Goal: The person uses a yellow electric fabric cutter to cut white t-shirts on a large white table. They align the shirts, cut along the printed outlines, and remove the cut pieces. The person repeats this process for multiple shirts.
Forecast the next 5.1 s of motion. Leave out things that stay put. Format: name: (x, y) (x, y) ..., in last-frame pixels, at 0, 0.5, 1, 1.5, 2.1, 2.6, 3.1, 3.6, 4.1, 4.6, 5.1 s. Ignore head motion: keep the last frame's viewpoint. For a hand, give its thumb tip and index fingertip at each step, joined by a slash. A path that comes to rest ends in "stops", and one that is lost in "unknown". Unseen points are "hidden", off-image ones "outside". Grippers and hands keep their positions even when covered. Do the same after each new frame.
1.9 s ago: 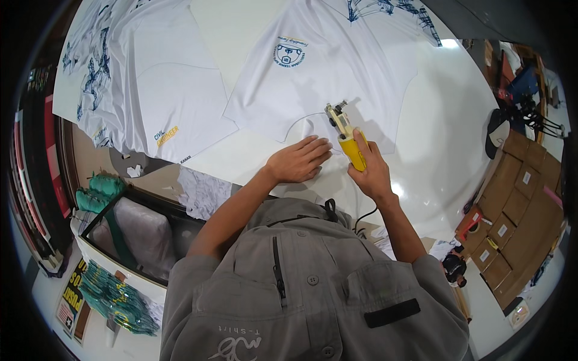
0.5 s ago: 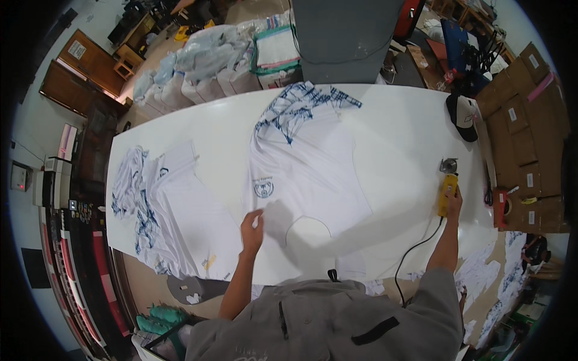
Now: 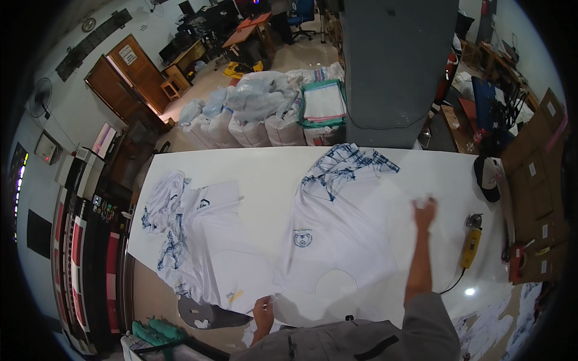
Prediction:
white shirt panel with small blue crest: (336, 221) (334, 228) (333, 287) (462, 307) hidden hidden hidden hidden hidden hidden hidden
white shirt panel with large crest and crane print: (208, 257) (208, 257) (208, 257) (208, 257) (216, 226) (205, 231) (199, 231) (223, 226) (247, 237) (249, 229) (244, 153)
left hand: (270, 303)/(269, 297) (269, 294)/(269, 287) (270, 272)/(272, 264) (258, 255)/(258, 249) (274, 252)/(260, 241) (269, 260)/(281, 270) (184, 257)/(189, 250) (192, 210)/(188, 207) (211, 231)/(202, 228) (186, 220)/(188, 224) (138, 134)/(142, 130)
right hand: (413, 202)/(430, 196) (314, 282)/(311, 274) (345, 341)/(348, 335) (458, 313)/(456, 314) (335, 317)/(339, 320) (279, 252)/(286, 247) (351, 236)/(350, 226) (379, 200)/(374, 196) (388, 253)/(385, 252) (398, 212)/(395, 208) (389, 97)/(389, 90)

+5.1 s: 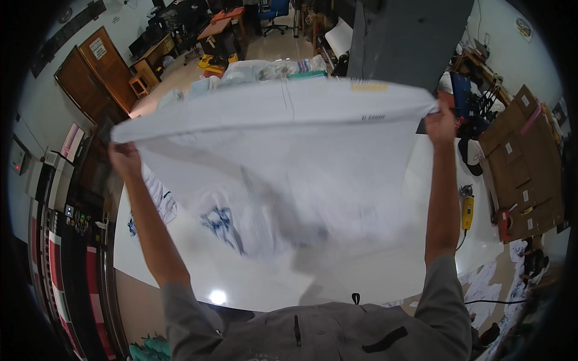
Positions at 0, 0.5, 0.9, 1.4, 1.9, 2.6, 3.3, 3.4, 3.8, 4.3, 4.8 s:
yellow electric fabric cutter: (467, 208) (467, 208) (467, 208) (467, 208) (465, 200) (415, 267) (368, 289) (367, 286) (362, 278) (349, 266) (336, 251)
white shirt panel with large crest and crane print: (280, 158) (264, 198) (270, 200) (286, 209) (272, 214) stops
left hand: (111, 143)/(115, 136) (117, 278)/(111, 270) (192, 287)/(195, 288) (217, 316)/(216, 319) (236, 303)/(222, 305) (330, 280)/(329, 271) (336, 280)/(333, 268) stops
right hand: (439, 101)/(436, 93) (443, 187)/(438, 179) (405, 200)/(404, 194) (414, 213)/(412, 207) (457, 205)/(466, 209) (412, 277)/(418, 267) (375, 305)/(377, 277) (374, 302)/(375, 274) (372, 294)/(371, 266) (360, 282)/(360, 251) (345, 264)/(349, 232)

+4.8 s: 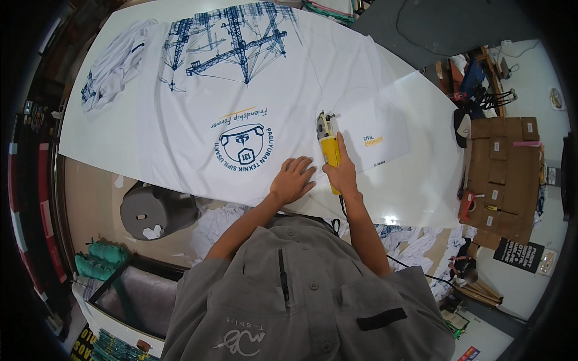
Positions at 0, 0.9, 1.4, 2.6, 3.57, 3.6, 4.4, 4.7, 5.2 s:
yellow electric fabric cutter: (329, 146) (326, 120) (340, 122) (321, 49) (306, 14) (305, 14) (302, 8) (301, 5) (319, 16)
white shirt panel with large crest and crane print: (251, 101) (251, 101) (251, 101) (242, 109) (240, 103) (240, 103) (239, 98) (239, 95) (240, 89)
left hand: (314, 184)/(314, 168) (307, 187)/(311, 179) (292, 153)/(291, 141) (287, 159)/(285, 147) (288, 162)/(286, 150) stops
right hand: (328, 166)/(341, 133) (322, 134)/(347, 108) (339, 141)/(351, 108) (320, 74)/(327, 44) (304, 35)/(313, 12) (303, 34)/(313, 11) (300, 26)/(311, 7) (298, 23)/(310, 4) (316, 35)/(332, 16)

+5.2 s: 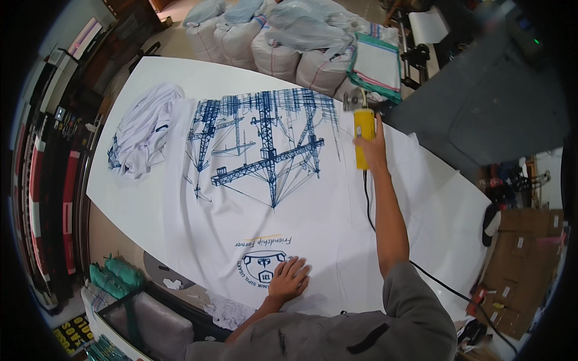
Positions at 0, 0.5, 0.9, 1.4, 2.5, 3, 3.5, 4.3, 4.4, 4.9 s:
yellow electric fabric cutter: (363, 128) (412, 268) (452, 297) (436, 283) (389, 299) (370, 290) (359, 282) (331, 277) (325, 275) (314, 281)
white shirt panel with large crest and crane print: (269, 206) (269, 206) (269, 206) (266, 198) (320, 177) (316, 195) (314, 201) (310, 197) (309, 196) (304, 207)
white sleeve fabric piece with small logos: (411, 212) (391, 236) (412, 230) (426, 273) stops
left hand: (307, 277)/(307, 267) (353, 239)/(349, 216) (426, 261)/(423, 253) (313, 148)/(292, 137) (236, 212)/(219, 199) (332, 291)/(330, 279) (334, 293)/(331, 282) (335, 292)/(334, 282) (335, 293)/(335, 282) (321, 309)/(320, 304)
right hand: (358, 141)/(379, 114) (403, 280)/(419, 260) (445, 306)/(455, 291) (432, 296)/(437, 276) (388, 317)/(398, 288) (379, 301)/(374, 281) (373, 293)/(361, 274) (348, 289)/(332, 267) (343, 287)/(325, 265) (327, 296)/(319, 271)

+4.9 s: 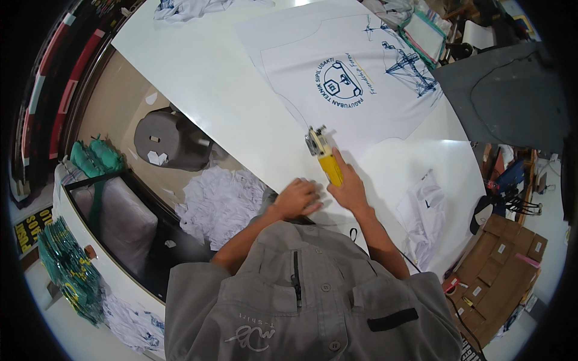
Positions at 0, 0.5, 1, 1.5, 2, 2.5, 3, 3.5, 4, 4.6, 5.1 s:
yellow electric fabric cutter: (326, 160) (317, 168) (319, 153) (317, 140) (309, 124) (301, 116) (295, 113) (295, 122) (289, 104) (282, 87) (274, 63)
left hand: (319, 204)/(319, 198) (280, 156)/(275, 153) (281, 158)/(276, 153) (281, 159)/(276, 155) (283, 161)/(277, 156) (284, 161)/(278, 156) (284, 160)/(280, 154) (284, 161)/(280, 155) (286, 162)/(281, 155) stops
right hand: (333, 185)/(336, 148) (315, 194)/(331, 160) (317, 180)/(332, 144) (318, 166)/(328, 129) (315, 151)/(319, 112) (309, 143)/(311, 102) (301, 139)/(305, 100) (297, 148)/(305, 109) (293, 130)/(301, 91) (285, 109)/(294, 71) (276, 82)/(284, 47)

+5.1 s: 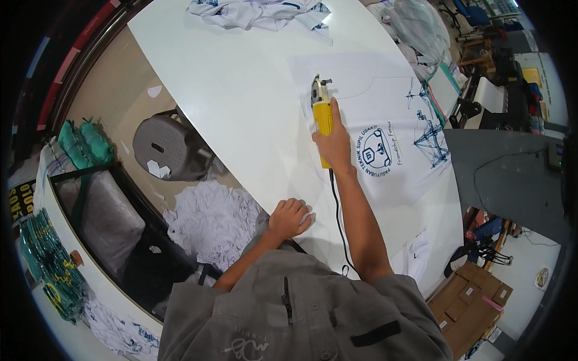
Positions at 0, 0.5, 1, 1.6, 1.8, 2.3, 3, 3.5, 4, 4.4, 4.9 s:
yellow electric fabric cutter: (322, 116) (319, 67) (374, 150) (411, 251) (408, 276) (377, 296) (281, 247) (278, 238) (282, 235) (296, 227) (315, 215)
white shirt panel with large crest and crane print: (381, 131) (383, 133) (383, 133) (383, 133) (388, 138) (391, 194) (373, 183) stops
left hand: (310, 217)/(306, 211) (309, 216)/(306, 211) (306, 101)/(300, 79) (313, 273)/(325, 270) (359, 215)/(372, 200) (355, 246)/(367, 239) (287, 184)/(304, 161) (285, 188)/(303, 163) (285, 189)/(303, 163) stops
right hand: (320, 138)/(336, 101) (312, 84)/(332, 53) (366, 171)/(397, 136) (399, 261)/(427, 248) (397, 284)/(423, 275) (365, 302)/(388, 296) (258, 260)/(292, 254) (255, 249)/(290, 245) (260, 245)/(295, 240) (274, 238)/(309, 233) (294, 229)/(329, 218)

